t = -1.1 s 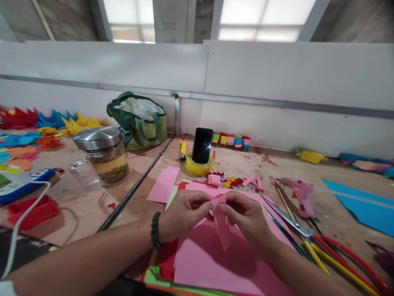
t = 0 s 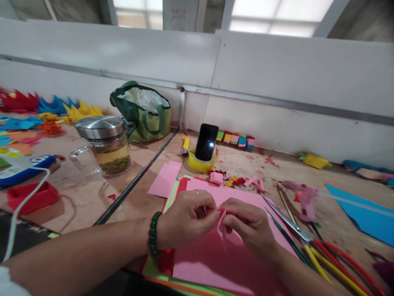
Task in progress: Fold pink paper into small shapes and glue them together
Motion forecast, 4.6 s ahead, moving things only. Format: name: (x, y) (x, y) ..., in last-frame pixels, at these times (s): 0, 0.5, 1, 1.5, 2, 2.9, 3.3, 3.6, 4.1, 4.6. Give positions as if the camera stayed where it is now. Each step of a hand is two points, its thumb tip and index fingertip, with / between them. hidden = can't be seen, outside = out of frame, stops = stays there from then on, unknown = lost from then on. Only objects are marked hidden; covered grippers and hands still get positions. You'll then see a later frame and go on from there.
folded pink paper strip: (221, 225) (222, 231) (224, 232) (229, 225) (231, 226) (228, 227) (229, 225) (229, 225) (227, 226) (227, 234)
left hand: (221, 211)/(212, 222) (222, 214)/(213, 224) (223, 211)/(216, 215) (225, 211)/(216, 205) (226, 212)/(217, 208) (223, 211)/(218, 210) (222, 210)/(221, 210) (222, 210)/(220, 211) stops
right hand: (222, 215)/(219, 225) (220, 216)/(223, 225) (219, 214)/(218, 220) (224, 204)/(226, 211) (222, 209)/(225, 213) (220, 211)/(223, 214) (223, 210)/(227, 213) (223, 210)/(226, 214) (221, 210)/(226, 216) (228, 204)/(233, 217)

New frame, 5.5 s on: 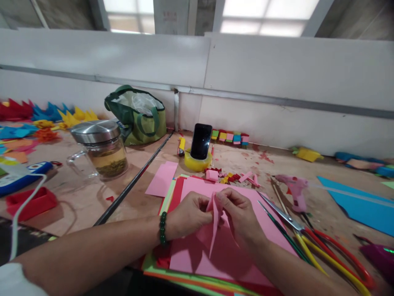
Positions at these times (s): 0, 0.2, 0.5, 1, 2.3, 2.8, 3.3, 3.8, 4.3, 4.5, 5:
folded pink paper strip: (215, 220) (218, 216) (221, 211) (227, 208) (201, 195) (204, 189) (198, 196) (203, 191) (210, 204) (210, 207) (210, 218)
left hand: (232, 223)/(220, 225) (223, 225)/(214, 226) (220, 230)/(218, 233) (215, 213)/(208, 218) (212, 189)/(212, 196) (220, 212)/(223, 196) (207, 183)/(202, 183) (213, 193)/(217, 191) (225, 226)/(220, 223) (225, 238)/(221, 221) (210, 199)/(199, 211)
right hand: (218, 193)/(221, 204) (220, 191)/(226, 202) (228, 185)/(230, 193) (231, 179)/(233, 186) (216, 213)/(218, 225) (218, 210)/(224, 211) (215, 211)/(222, 218) (216, 208)/(223, 219) (231, 205)/(227, 192) (223, 203)/(222, 201) (222, 196)/(223, 188)

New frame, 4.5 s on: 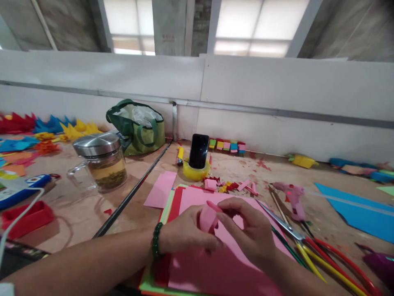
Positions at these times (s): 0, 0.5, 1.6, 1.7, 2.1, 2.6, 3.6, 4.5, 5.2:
folded pink paper strip: (208, 218) (208, 229) (208, 233) (208, 234) (211, 231) (208, 227) (207, 227) (210, 225) (209, 222)
left hand: (224, 249)/(219, 232) (208, 209)/(198, 222) (215, 218)/(204, 232) (215, 218)/(214, 228) (210, 244)/(208, 250) (211, 281)/(214, 265) outside/(218, 260) outside/(216, 260) outside/(220, 260)
right hand: (221, 213)/(219, 211) (219, 206)/(221, 198) (216, 207)/(222, 198) (215, 207)/(220, 198) (210, 212)/(212, 205) (210, 215)/(214, 210) (211, 214)/(216, 208) (220, 218)/(209, 200) (218, 238)/(210, 189)

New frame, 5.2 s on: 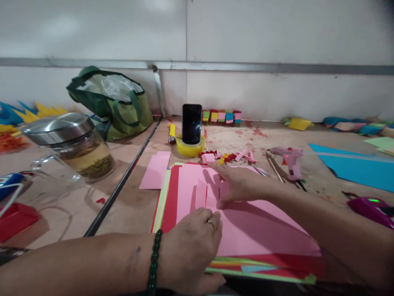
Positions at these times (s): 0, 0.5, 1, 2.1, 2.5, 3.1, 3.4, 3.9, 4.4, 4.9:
folded pink paper strip: (210, 195) (209, 197) (210, 194) (210, 194) (210, 197) (210, 198) (209, 196) (206, 190) (211, 183) (209, 198)
left hand: (228, 283)/(223, 227) (224, 285)/(219, 236) (222, 288)/(218, 237) (221, 286)/(219, 237) (221, 289)/(222, 227) (222, 286)/(222, 227) outside/(215, 237) (204, 212)/(205, 174) (202, 189)/(210, 176) (216, 191)/(218, 197)
right hand: (220, 208)/(208, 164) (220, 193)/(211, 168) (219, 188)/(220, 177) (220, 207)/(221, 180) (218, 188)/(223, 179) (211, 178)/(223, 180) (213, 198)/(216, 189) (215, 198)/(221, 192) (225, 176)/(224, 173) (225, 178)/(218, 172)

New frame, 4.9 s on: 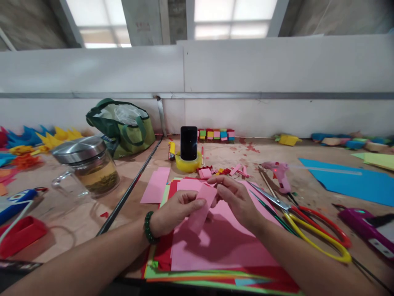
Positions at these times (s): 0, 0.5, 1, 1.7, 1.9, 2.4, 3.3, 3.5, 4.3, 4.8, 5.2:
folded pink paper strip: (202, 208) (204, 214) (203, 217) (196, 215) (196, 211) (201, 219) (198, 222) (200, 220) (199, 207) (198, 216) (201, 210)
left hand: (207, 201)/(211, 208) (206, 200)/(203, 204) (208, 201)/(202, 206) (202, 192)/(200, 200) (208, 202)/(209, 197) (208, 200)/(191, 215) (204, 209)/(205, 216) (200, 216)/(201, 221) (204, 201)/(203, 224) (207, 212)/(204, 231) (212, 212)/(207, 230)
right hand: (214, 189)/(209, 185) (207, 200)/(208, 203) (210, 202)/(210, 207) (208, 206)/(208, 210) (207, 201)/(207, 207) (207, 197)/(208, 205) (205, 199)/(208, 204) (208, 207)/(208, 207) (210, 195)/(210, 199) (206, 201)/(208, 205) (206, 197)/(208, 204)

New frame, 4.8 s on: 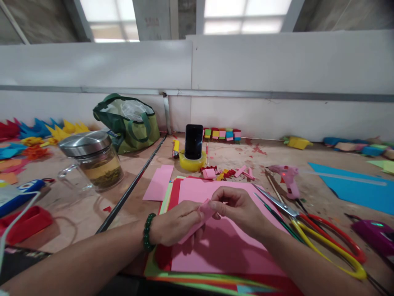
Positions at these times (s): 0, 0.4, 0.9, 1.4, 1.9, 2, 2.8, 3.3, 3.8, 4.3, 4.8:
folded pink paper strip: (201, 217) (204, 211) (205, 205) (207, 205) (209, 216) (209, 216) (200, 215) (199, 216) (201, 214) (203, 218) (206, 213)
left hand: (211, 214)/(207, 234) (216, 214)/(209, 232) (206, 214)/(205, 222) (199, 204)/(203, 206) (212, 239)/(208, 222) (212, 241)/(209, 221) (194, 251)/(190, 226) (186, 231)/(191, 218) (186, 232)/(192, 220) (188, 209)/(192, 182) (193, 172)/(193, 168)
right hand: (210, 203)/(212, 207) (210, 199)/(212, 206) (213, 198)/(217, 203) (220, 205)/(216, 210) (231, 208)/(222, 214) (225, 204)/(219, 207) (210, 203)/(218, 200) (210, 202)/(218, 201) (210, 201)/(215, 203) (215, 217)/(219, 220) (211, 217)/(218, 216)

